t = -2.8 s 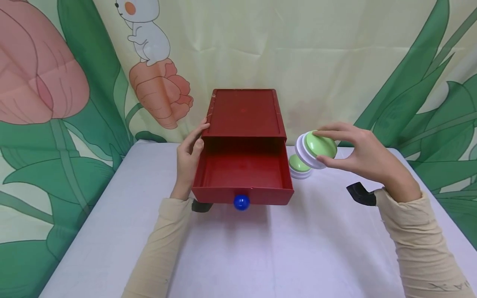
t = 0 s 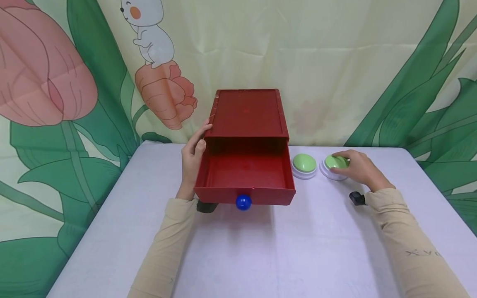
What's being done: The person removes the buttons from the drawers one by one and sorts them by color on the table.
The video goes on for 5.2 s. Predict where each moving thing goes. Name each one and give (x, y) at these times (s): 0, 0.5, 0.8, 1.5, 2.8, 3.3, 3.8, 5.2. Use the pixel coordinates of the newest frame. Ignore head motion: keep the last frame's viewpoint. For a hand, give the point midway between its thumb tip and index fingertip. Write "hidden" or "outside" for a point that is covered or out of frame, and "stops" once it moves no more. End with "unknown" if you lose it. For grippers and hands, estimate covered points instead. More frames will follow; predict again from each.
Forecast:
right hand: (335, 163) (332, 163) (332, 163) (330, 158) (310, 168) (300, 182) (285, 197) (248, 210)

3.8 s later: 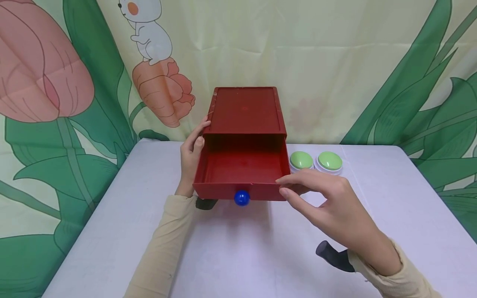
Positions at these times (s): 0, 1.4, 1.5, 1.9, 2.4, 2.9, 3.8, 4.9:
red drawer with blue knob: (243, 171) (243, 171) (243, 171) (243, 170) (243, 169) (244, 164) (244, 158) (244, 149)
right hand: (283, 192) (247, 206) (246, 207) (241, 205) (242, 201) (242, 195) (241, 180) (242, 159)

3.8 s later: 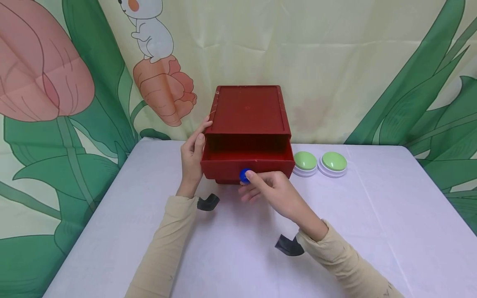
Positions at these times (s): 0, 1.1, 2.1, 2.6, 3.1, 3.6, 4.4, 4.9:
red drawer with blue knob: (247, 159) (247, 149) (248, 145) stops
left hand: (209, 127) (209, 127) (212, 126) (217, 123) (222, 126) stops
right hand: (244, 181) (245, 160) (247, 154) (257, 165) (247, 171) (246, 170) (245, 177) (245, 184)

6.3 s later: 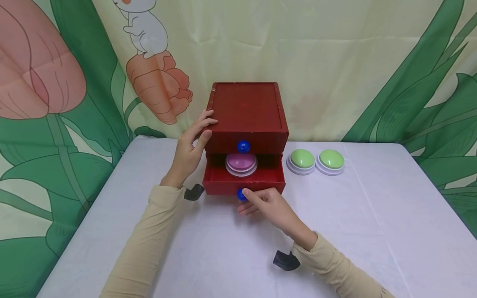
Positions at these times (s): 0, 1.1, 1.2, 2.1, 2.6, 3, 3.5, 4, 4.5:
right hand: (242, 198) (242, 214) (242, 214) (248, 215) (256, 211) (260, 207) (262, 196) (255, 183) (244, 176)

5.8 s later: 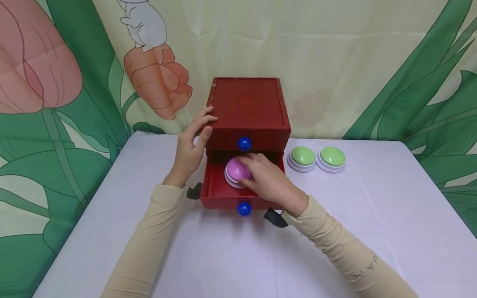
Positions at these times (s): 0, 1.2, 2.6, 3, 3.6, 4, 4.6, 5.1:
pink button with white base: (241, 171) (244, 176) (277, 169) (293, 169) (311, 171) (311, 175) (311, 180) (308, 184)
right hand: (239, 171) (241, 176) (281, 169) (297, 167) (312, 169) (315, 172) (314, 176) (311, 181)

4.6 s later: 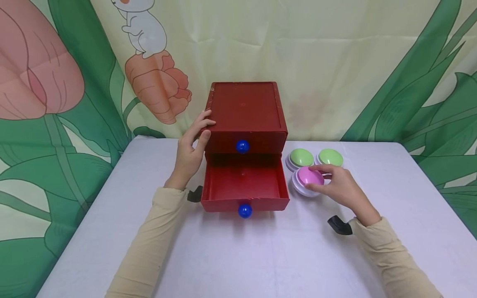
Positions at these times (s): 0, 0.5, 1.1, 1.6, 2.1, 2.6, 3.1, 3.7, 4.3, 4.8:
right hand: (312, 178) (309, 182) (308, 182) (306, 177) (300, 180) (293, 184) (283, 192) (271, 206) (260, 216) (250, 218)

